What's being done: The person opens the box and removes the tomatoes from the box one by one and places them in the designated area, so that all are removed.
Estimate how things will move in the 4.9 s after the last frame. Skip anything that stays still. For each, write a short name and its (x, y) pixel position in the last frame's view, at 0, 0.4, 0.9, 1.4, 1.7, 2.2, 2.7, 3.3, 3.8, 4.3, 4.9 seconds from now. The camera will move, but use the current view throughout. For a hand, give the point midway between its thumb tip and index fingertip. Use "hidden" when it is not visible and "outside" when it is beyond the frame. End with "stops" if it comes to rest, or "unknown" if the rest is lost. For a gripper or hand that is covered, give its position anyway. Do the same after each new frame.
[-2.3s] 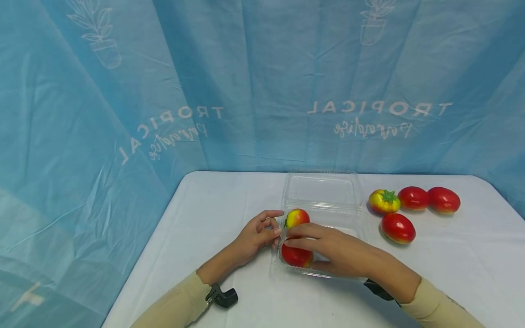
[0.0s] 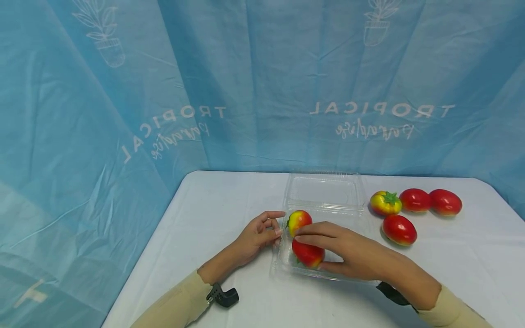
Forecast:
red tomato: (308, 251) (314, 251) (326, 248) (337, 247) (342, 247) (354, 245) (366, 242) (383, 235) (399, 228) (411, 222) (424, 215)
right hand: (303, 258) (309, 257) (320, 255) (331, 256) (337, 256) (348, 254) (361, 252) (378, 246) (391, 238) (403, 231) (413, 224)

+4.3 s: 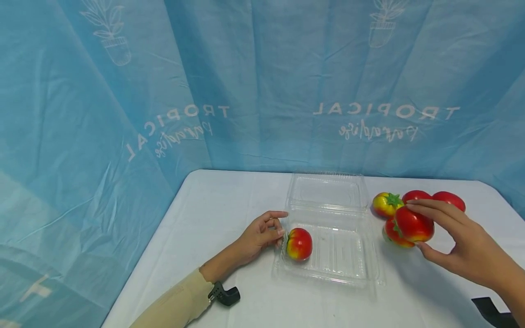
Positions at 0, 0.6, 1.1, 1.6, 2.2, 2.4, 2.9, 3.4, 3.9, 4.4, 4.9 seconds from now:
red tomato: (414, 224) (427, 217) (434, 216) (437, 215) (441, 216) (441, 216) (441, 219) (437, 224) (435, 228) stops
right hand: (406, 233) (416, 226) (422, 224) (428, 223) (431, 223) (431, 223) (429, 227) (425, 232) (422, 234) stops

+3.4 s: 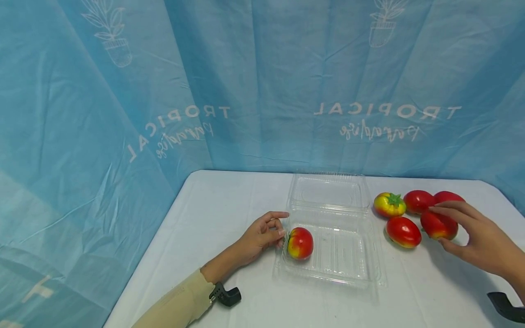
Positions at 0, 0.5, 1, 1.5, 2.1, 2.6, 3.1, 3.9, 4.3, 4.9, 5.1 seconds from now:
right hand: (427, 233) (424, 234) (422, 235) (423, 235) (423, 235) (420, 233) (410, 231) (382, 240) (362, 244) (339, 248) (334, 247)

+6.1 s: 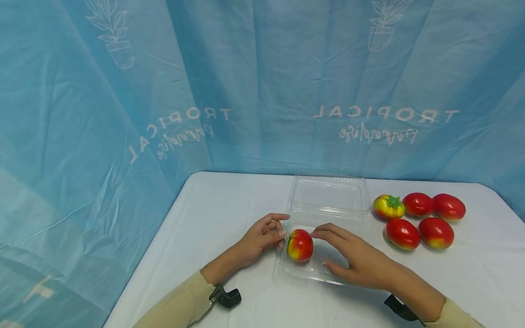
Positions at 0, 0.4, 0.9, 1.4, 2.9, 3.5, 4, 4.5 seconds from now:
red and yellow tomato: (300, 245) (300, 245) (300, 245) (300, 246) (304, 246) (307, 246) (311, 244) (314, 243)
right hand: (310, 251) (306, 253) (301, 256) (295, 252) (295, 251) (299, 251) (303, 250) (309, 249)

